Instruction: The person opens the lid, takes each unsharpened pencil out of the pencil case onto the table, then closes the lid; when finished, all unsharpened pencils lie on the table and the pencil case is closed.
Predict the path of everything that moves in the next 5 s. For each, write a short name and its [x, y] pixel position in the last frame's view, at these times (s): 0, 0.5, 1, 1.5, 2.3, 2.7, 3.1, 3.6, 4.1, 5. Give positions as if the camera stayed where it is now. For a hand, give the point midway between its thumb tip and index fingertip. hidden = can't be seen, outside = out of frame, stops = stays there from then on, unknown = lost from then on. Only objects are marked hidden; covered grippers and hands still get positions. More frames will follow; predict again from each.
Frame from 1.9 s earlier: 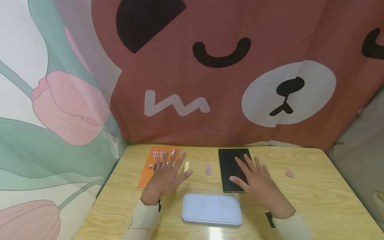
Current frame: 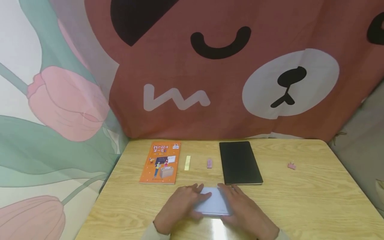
light blue pencil case: [212, 201] [211, 201] [212, 201] [212, 198] [213, 191] stops
dark blue pencil: hidden hidden hidden hidden hidden hidden hidden [211, 196] [234, 195] [273, 200]
left hand: [209, 205] [207, 202] [206, 196] [192, 197] [191, 192] stops
right hand: [221, 201] [221, 202] [224, 198] [224, 184] [219, 174] [211, 196] [211, 196] [212, 197] [248, 197] [269, 201]

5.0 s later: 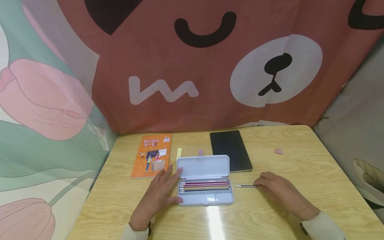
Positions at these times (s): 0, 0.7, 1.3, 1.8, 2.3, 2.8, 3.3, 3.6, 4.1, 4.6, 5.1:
yellow pencil: [205, 188] [205, 188] [204, 186] [206, 183] [249, 181] [262, 192] stops
right hand: [258, 187] [225, 184] [205, 186] [207, 185] [251, 183] [263, 193] [263, 191] [263, 191] [250, 188] [208, 186] [202, 187]

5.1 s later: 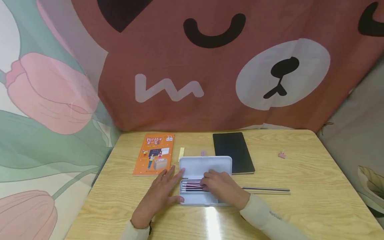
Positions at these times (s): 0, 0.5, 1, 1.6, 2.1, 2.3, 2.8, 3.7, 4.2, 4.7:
pale pink pencil: [208, 185] [213, 183] [261, 181] stops
red patterned pencil: hidden hidden hidden hidden hidden hidden [207, 184] [206, 183] [207, 185] [224, 177]
right hand: [204, 188] [217, 186] [258, 184] [259, 184] [250, 180] [235, 182] [219, 186] [219, 184] [220, 184] [235, 182]

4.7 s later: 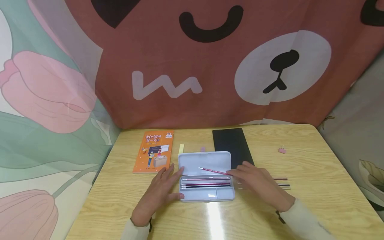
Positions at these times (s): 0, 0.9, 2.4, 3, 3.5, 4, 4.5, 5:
red patterned pencil: [223, 173] [265, 194] stops
rose red pencil: [206, 184] [206, 184] [206, 184] [207, 183] [222, 177] [255, 174] [261, 175] [261, 175]
right hand: [234, 179] [280, 197] [214, 182] [212, 184] [228, 180] [259, 178] [265, 177] [263, 175]

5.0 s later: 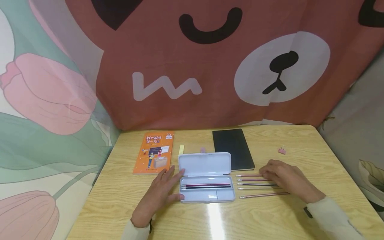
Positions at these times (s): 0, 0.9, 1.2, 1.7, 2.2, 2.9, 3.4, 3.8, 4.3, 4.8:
magenta striped pencil: [206, 185] [206, 185] [206, 185] [207, 185] [209, 183] [253, 190] [267, 202] stops
right hand: [263, 176] [214, 184] [212, 185] [213, 186] [216, 185] [261, 192] [275, 205] [276, 205] [267, 192] [225, 183]

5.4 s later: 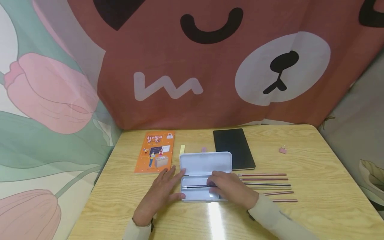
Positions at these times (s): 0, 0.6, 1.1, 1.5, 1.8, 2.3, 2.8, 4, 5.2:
black striped pencil: [207, 186] [213, 185] [247, 191] [266, 203] [270, 207] stops
pale blue-grey pencil: hidden hidden [207, 188] [207, 188] [207, 188] [207, 188] [207, 188] [207, 188] [263, 209]
right hand: [211, 188] [217, 188] [251, 194] [269, 205] [274, 210] [267, 204] [239, 184] [207, 189] [263, 211]

